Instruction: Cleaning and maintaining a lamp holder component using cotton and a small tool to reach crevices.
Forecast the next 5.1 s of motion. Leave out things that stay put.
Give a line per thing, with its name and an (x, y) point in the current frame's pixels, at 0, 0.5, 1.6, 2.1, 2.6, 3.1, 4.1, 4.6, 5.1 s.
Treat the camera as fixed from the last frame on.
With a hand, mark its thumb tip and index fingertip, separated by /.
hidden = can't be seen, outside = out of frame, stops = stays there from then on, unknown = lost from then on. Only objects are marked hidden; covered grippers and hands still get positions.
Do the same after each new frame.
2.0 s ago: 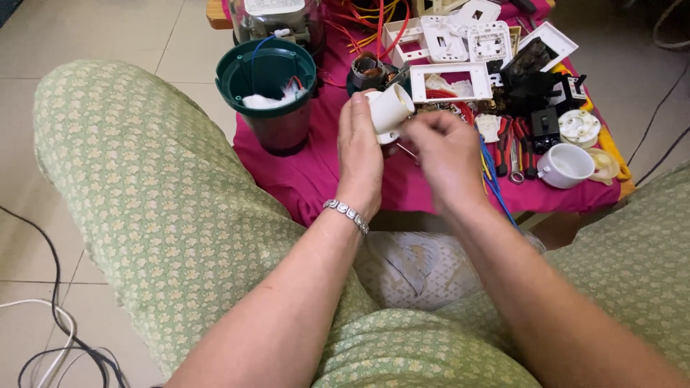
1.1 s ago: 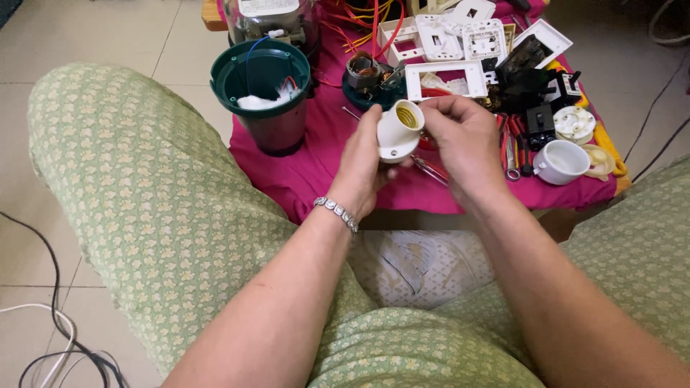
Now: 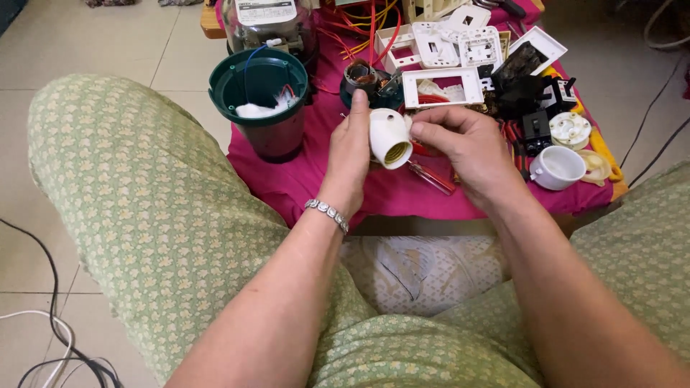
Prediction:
white plastic lamp holder: (389, 137) (390, 142) (389, 152) (385, 155) (375, 146) (377, 149) (367, 145) (379, 134) (354, 139)
small white cotton wad: (408, 123) (398, 113) (393, 126) (393, 135) (392, 135) (389, 129) (381, 131) (396, 117) (371, 134)
left hand: (357, 93)/(383, 119) (369, 94)/(390, 125) (363, 96)/(387, 133) (357, 97)/(382, 132) (332, 89)/(374, 128) (324, 98)/(376, 136) (347, 118)/(377, 130) (342, 89)/(380, 122) (312, 108)/(362, 130)
right hand: (412, 131)/(413, 119) (402, 119)/(403, 107) (394, 130)/(395, 120) (402, 142)/(401, 130) (398, 144)/(398, 133) (391, 135)/(394, 127) (383, 136)/(383, 127) (402, 119)/(402, 117) (370, 144)/(374, 134)

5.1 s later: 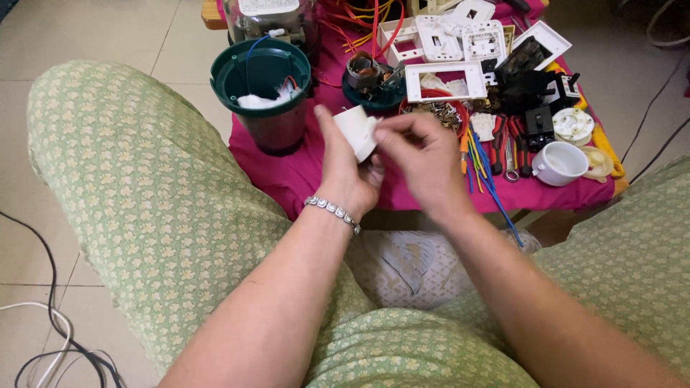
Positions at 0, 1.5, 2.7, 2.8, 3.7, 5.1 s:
white plastic lamp holder: (356, 131) (358, 138) (367, 129) (364, 127) (365, 131) (372, 121)
small white cotton wad: (373, 126) (373, 132) (380, 127) (377, 126) (376, 128) (390, 132)
left hand: (313, 99)/(363, 123) (332, 117)/(368, 136) (345, 98)/(377, 130) (340, 104)/(377, 134) (344, 105)/(379, 134) (373, 95)/(370, 119)
right hand: (372, 136)/(376, 127) (372, 143)/(376, 143) (381, 136)/(386, 135) (370, 143)/(374, 139) (371, 139)/(376, 135) (392, 138)/(388, 134)

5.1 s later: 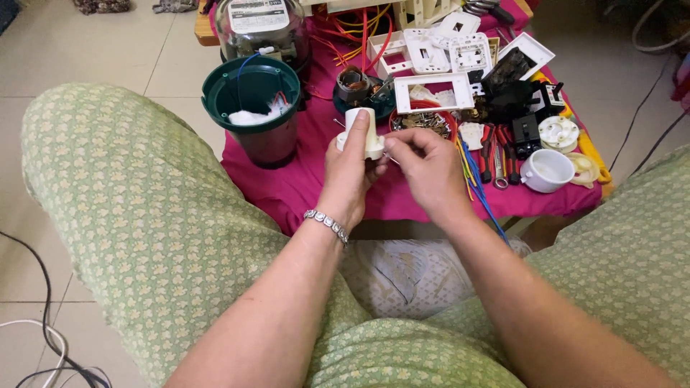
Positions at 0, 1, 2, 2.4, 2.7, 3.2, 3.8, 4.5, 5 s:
white plastic lamp holder: (364, 133) (377, 140) (374, 136) (375, 133) (382, 136) (376, 133) (382, 134) (373, 131) (387, 167)
small white cotton wad: (382, 142) (382, 159) (378, 157) (379, 159) (380, 159) (382, 161) hidden hidden hidden
left hand: (365, 108)/(363, 130) (352, 109)/(366, 139) (354, 111)/(364, 133) (355, 113)/(362, 130) (362, 111)/(373, 133) (358, 110)/(363, 131) (369, 112)/(369, 129) (357, 110)/(357, 126) (366, 120)/(386, 144)
right hand: (384, 148)/(380, 144) (390, 154)/(388, 150) (384, 159)/(384, 152) (383, 162)/(383, 159) (397, 150)/(392, 148) (383, 155)/(381, 152) (383, 160)/(384, 157) (373, 160)/(374, 158) (387, 148)/(385, 143)

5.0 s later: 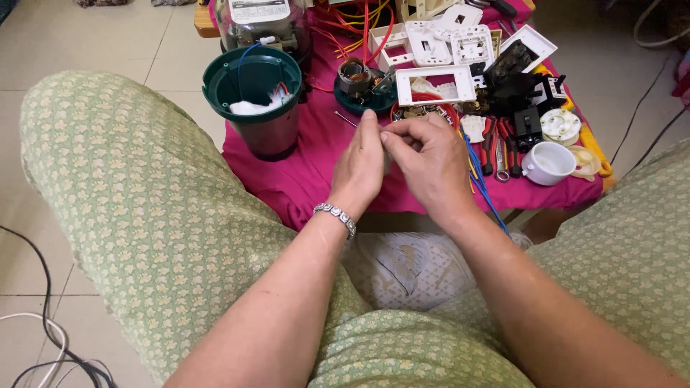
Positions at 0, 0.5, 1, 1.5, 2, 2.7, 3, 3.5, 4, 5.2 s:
white plastic lamp holder: (386, 160) (378, 156) (379, 148) (384, 144) (381, 137) (376, 128) (373, 128) (360, 123) (347, 132) (347, 137)
left hand: (365, 112)/(385, 136) (354, 113)/(377, 126) (354, 115)/(371, 133) (373, 125)/(385, 138) (370, 122)/(383, 140) (353, 116)/(376, 134) (348, 113)/(374, 134) (340, 96)/(351, 114) (314, 115)/(337, 125) (321, 147)/(355, 148)
right hand: (387, 140)/(385, 135) (377, 146)/(373, 136) (385, 149)/(376, 137) (384, 143)/(385, 128) (385, 138)/(384, 131) (374, 148)/(370, 139) (369, 147)/(367, 138) (365, 151)/(359, 143) (361, 152)/(355, 147) (365, 151)/(365, 146)

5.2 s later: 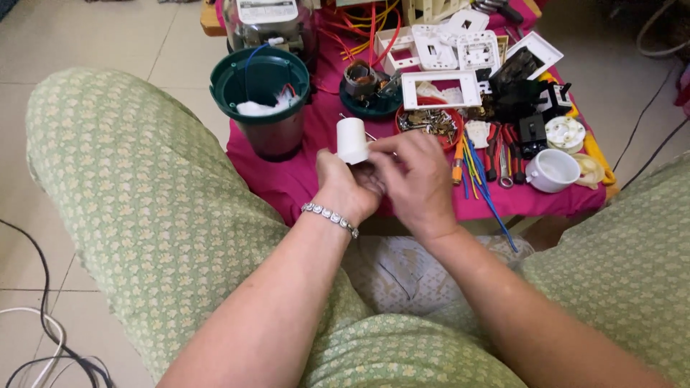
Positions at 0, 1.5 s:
left hand: (326, 150)/(359, 152) (339, 130)/(366, 131)

